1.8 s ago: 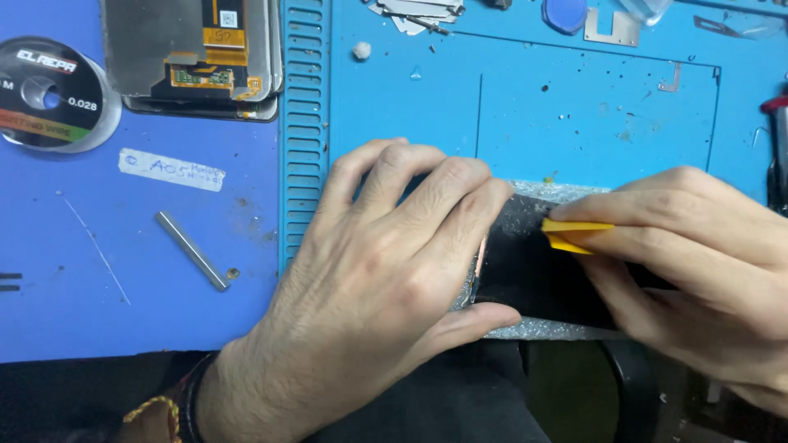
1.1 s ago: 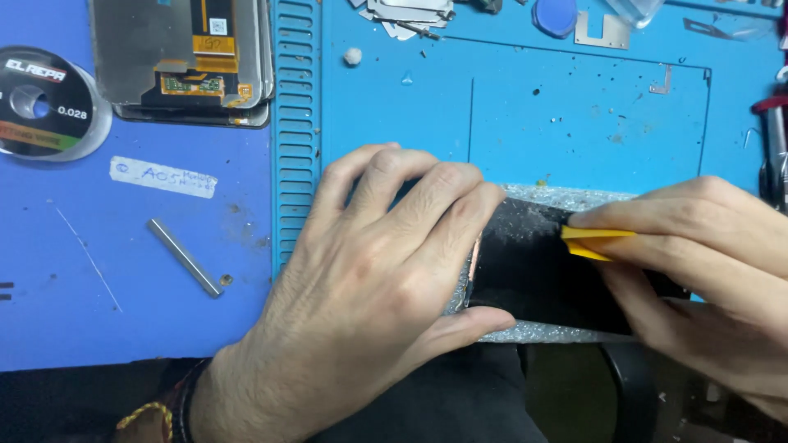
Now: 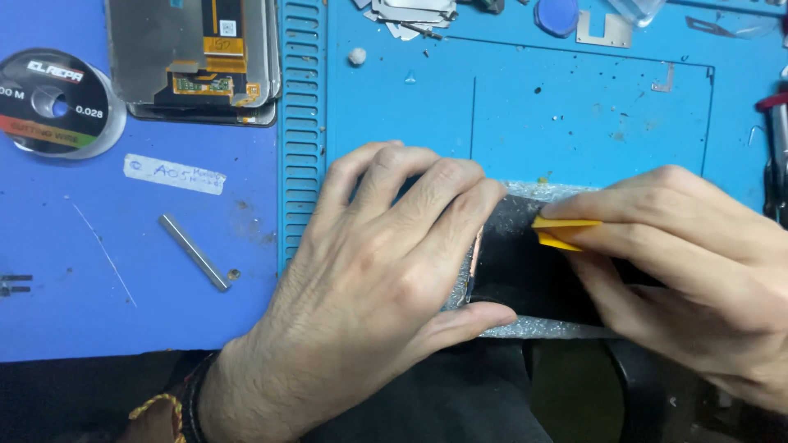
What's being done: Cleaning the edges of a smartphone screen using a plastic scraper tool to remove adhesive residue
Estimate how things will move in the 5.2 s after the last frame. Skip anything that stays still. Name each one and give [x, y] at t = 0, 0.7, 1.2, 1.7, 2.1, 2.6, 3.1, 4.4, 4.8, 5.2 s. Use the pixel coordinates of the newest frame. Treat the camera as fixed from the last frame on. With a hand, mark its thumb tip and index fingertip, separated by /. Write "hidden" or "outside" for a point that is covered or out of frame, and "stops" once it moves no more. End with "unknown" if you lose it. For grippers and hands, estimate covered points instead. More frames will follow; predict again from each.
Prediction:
yellow plastic scraper: [561, 230] [590, 234] [553, 235] [588, 237] [557, 233] [590, 235] [623, 232] [583, 236] [584, 234] [591, 234]
left hand: [508, 327]/[486, 194] [509, 330]/[495, 193] [516, 326]/[498, 195] [507, 333]/[493, 197] [509, 326]/[490, 198] [508, 330]/[488, 198] [510, 330]/[488, 200] [504, 332]/[484, 200] [503, 331]/[480, 206] [504, 332]/[477, 207]
right hand: [574, 238]/[557, 233] [597, 245]/[586, 235] [560, 240]/[556, 239] [597, 248]/[577, 236] [564, 243]/[549, 232] [595, 241]/[577, 231] [619, 265]/[599, 229] [594, 254]/[565, 233] [588, 259]/[568, 234] [597, 247]/[573, 236]

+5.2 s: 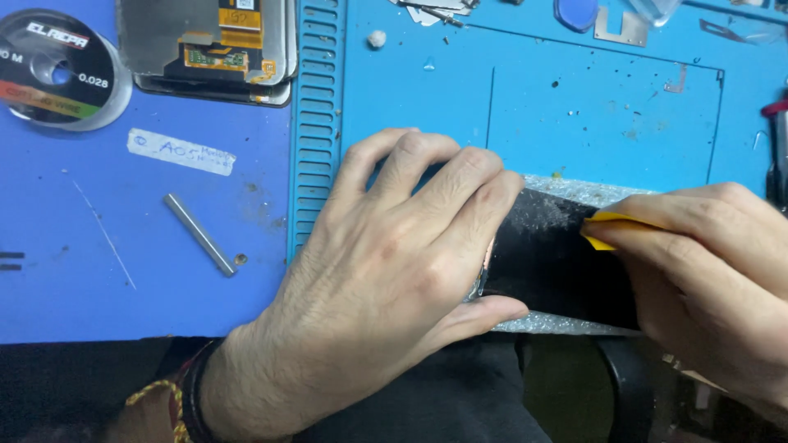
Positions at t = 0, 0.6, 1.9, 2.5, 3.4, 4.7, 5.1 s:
yellow plastic scraper: [612, 224] [609, 229] [607, 233] [616, 231] [619, 229] [594, 217] [617, 223]
left hand: [518, 322]/[502, 192] [520, 321]/[498, 198] [524, 320]/[517, 184] stops
right hand: [619, 236]/[592, 226] [602, 237]/[587, 229] [610, 244]/[598, 238] [610, 250]/[606, 234] [605, 239]/[597, 236] [591, 223]/[585, 226] [605, 229]/[602, 229]

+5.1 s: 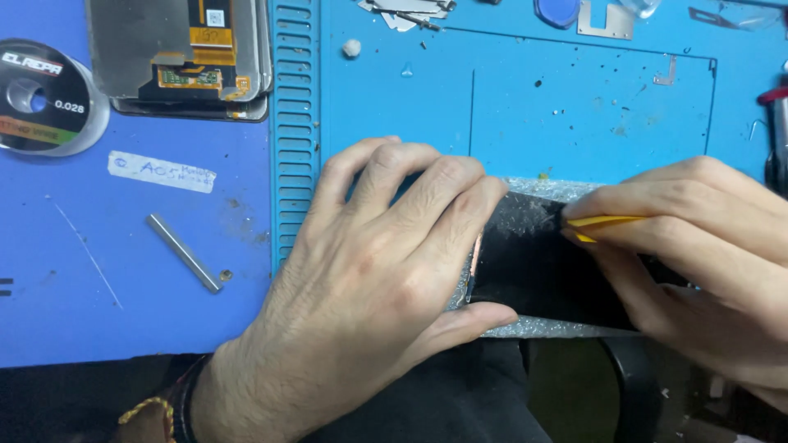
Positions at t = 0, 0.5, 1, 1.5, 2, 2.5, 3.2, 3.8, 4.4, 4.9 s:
yellow plastic scraper: [597, 223] [571, 218] [579, 220] [587, 223] [565, 221] [569, 226] [592, 229] [594, 244] [651, 219] [618, 266]
left hand: [505, 329]/[489, 190] [507, 327]/[491, 192] [510, 328]/[489, 194] [509, 329]/[488, 192] [508, 327]/[489, 196] [509, 331]/[488, 190] [512, 328]/[490, 193] [517, 338]/[507, 196] [563, 331]/[528, 174] [547, 356]/[531, 217]
right hand: [586, 229]/[582, 229] [567, 228]/[561, 227] [571, 234]/[566, 226] [585, 231]/[574, 229] [564, 234]/[557, 228] [560, 244]/[553, 231] [588, 240]/[578, 232] [593, 278]/[576, 253] [642, 262]/[628, 247] [618, 287]/[603, 268]

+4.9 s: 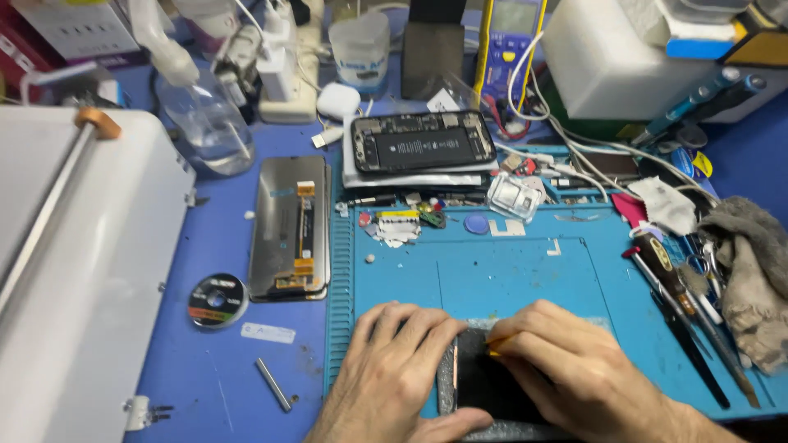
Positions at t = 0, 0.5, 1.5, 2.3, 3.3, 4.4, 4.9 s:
yellow plastic scraper: [500, 347] [506, 322] [483, 343] [478, 341] [502, 341] [475, 337] [470, 341]
left hand: [489, 416]/[459, 328] [464, 395]/[427, 307] [469, 410]/[424, 326] [472, 412]/[424, 327] [474, 418]/[430, 328] [474, 417]/[440, 319] [472, 414]/[439, 322]
right hand: [501, 357]/[495, 350] [502, 322]/[503, 331] [480, 344]/[477, 347] [474, 349]/[474, 345] [498, 345]/[492, 344] [470, 340]/[474, 341] [464, 346]/[471, 346]

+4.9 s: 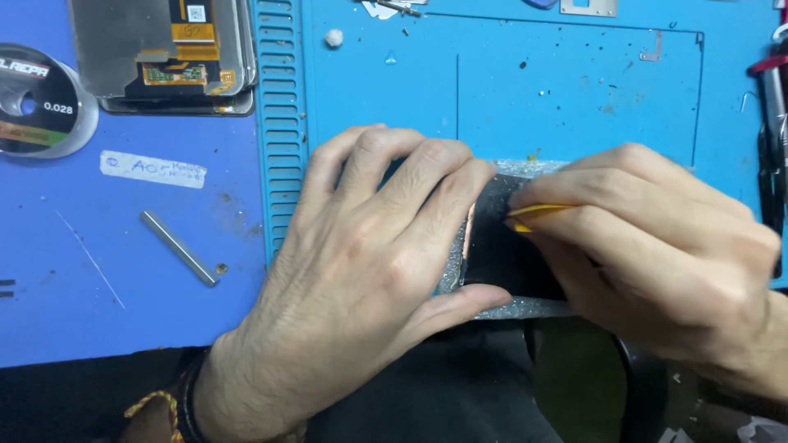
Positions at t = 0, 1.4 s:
yellow plastic scraper: [534, 213] [553, 200]
right hand: [526, 223]/[530, 220] [540, 210]/[544, 206]

